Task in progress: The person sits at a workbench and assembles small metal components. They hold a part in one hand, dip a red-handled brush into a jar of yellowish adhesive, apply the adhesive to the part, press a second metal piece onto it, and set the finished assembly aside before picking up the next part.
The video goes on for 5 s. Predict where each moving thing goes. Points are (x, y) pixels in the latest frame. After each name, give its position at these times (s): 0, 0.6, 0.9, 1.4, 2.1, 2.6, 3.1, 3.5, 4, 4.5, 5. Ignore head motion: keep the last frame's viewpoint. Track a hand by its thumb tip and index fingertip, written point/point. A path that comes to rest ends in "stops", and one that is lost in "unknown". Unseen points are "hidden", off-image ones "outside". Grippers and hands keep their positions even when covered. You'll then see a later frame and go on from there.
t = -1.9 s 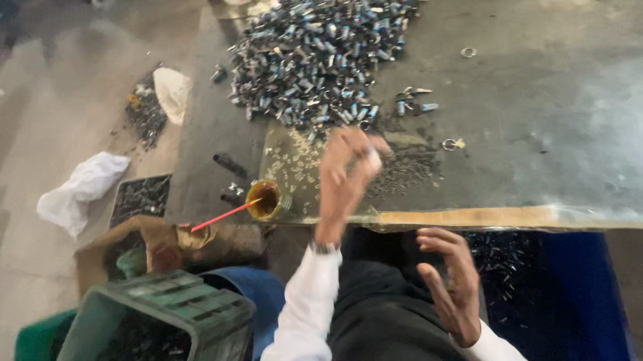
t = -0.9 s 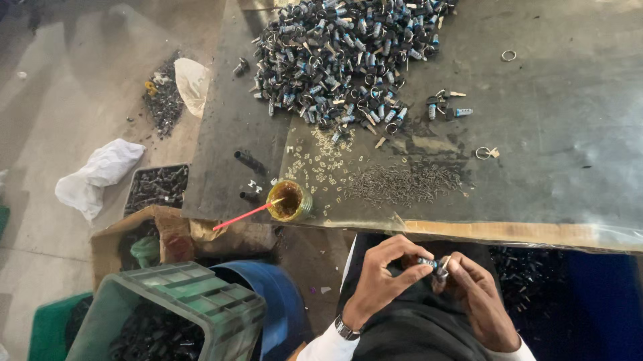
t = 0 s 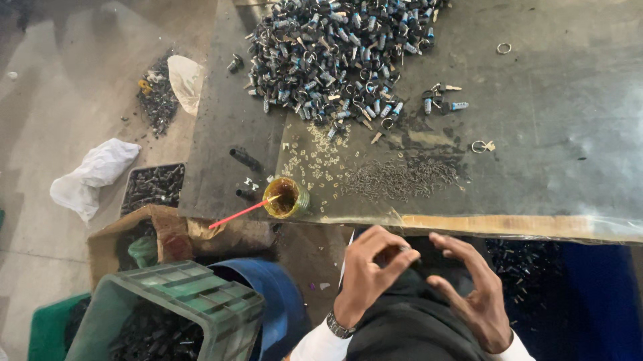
metal lock cylinder with key: (402, 251) (447, 271) (443, 269) (478, 258) (470, 263) (474, 270) (488, 251) (470, 239) (445, 248) (424, 252) (428, 261)
left hand: (413, 253)/(405, 249) (396, 237)/(395, 232) (406, 239)/(405, 235) (399, 235)/(396, 231) (412, 225)/(410, 211) (457, 229)/(449, 200) (449, 234)/(449, 225) (438, 242)/(435, 244) (411, 248)/(413, 254) (397, 263)/(400, 258) (406, 274)/(406, 267)
right hand: (429, 277)/(438, 241) (454, 272)/(441, 280) (443, 275)/(441, 272) (487, 256)/(468, 255) (479, 266)/(467, 264) (487, 269)/(467, 269) (496, 256)/(479, 255) (478, 243)/(464, 240) (449, 251)/(443, 250) (418, 258)/(417, 256) (414, 266)/(413, 270)

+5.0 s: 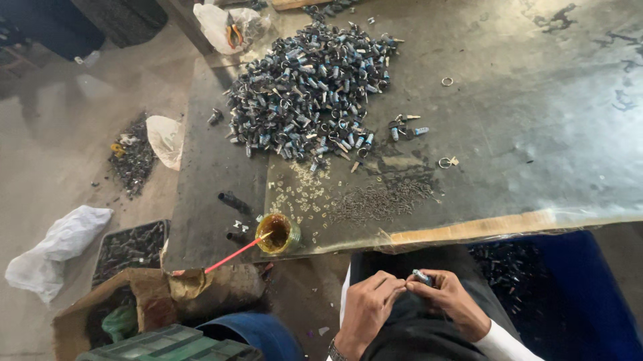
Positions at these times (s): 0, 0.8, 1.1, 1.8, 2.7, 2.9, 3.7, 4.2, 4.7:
red-handled brush: (238, 253) (238, 253) (238, 253) (238, 253) (238, 253) (238, 253) (231, 274) (325, 272) (336, 275)
metal lock cylinder with key: (422, 278) (418, 261) (415, 266) (416, 269) (417, 299) (413, 299) (402, 292) (396, 277) (400, 282)
left hand: (404, 291)/(402, 284) (393, 273)/(391, 270) (407, 266)/(402, 259) (407, 268)/(403, 262) (392, 295)/(389, 287) (260, 266)/(241, 262) (217, 277)/(224, 274) (304, 267)/(314, 270) (320, 267)/(327, 272)
right hand: (410, 285)/(409, 290) (422, 273)/(417, 263) (419, 281)/(418, 273) (418, 283)/(417, 273) (426, 309)/(422, 296) (415, 313)/(411, 301) (406, 305)/(406, 297) (402, 289)/(405, 286) (405, 294)/(405, 288)

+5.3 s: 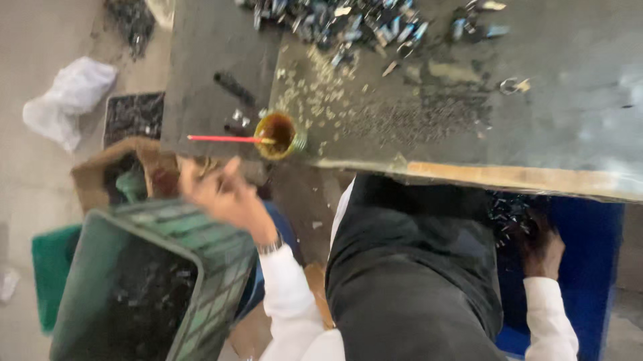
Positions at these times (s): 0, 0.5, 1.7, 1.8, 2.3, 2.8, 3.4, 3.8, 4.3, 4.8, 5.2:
metal lock cylinder with key: hidden hidden (480, 233) (491, 229) (481, 197) (482, 199) (505, 150) (513, 133) (512, 191) (450, 202) (446, 202)
left hand: (229, 162)/(228, 168) (429, 33)/(415, 11) (503, 165)/(503, 123) (496, 183)/(494, 145) (466, 194)/(466, 189) (452, 203)/(458, 195) (432, 179)/(426, 177) (415, 183)/(413, 180) (416, 196)/(416, 192) (442, 201)/(442, 193) (438, 201)/(437, 195)
right hand: (511, 212)/(534, 197) (486, 208)/(497, 196) (486, 234)/(463, 236) (493, 229)/(470, 232) (469, 190)/(457, 192) (454, 188)/(445, 184) (486, 149)/(494, 147) (491, 134)/(507, 126) (508, 199)/(499, 180) (444, 215)/(449, 209) (443, 215)/(447, 210)

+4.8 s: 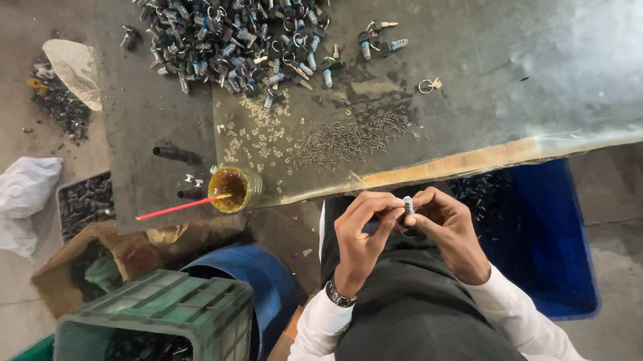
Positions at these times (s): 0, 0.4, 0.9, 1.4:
metal lock cylinder with key: (408, 206) (405, 206) (393, 220) (372, 222)
left hand: (399, 208)/(397, 201) (396, 209)/(394, 203) (329, 215)/(329, 211) (189, 185)/(191, 187)
right hand: (409, 218)/(411, 210) (408, 218)/(410, 212) (399, 229)/(397, 220) (377, 231)/(373, 221)

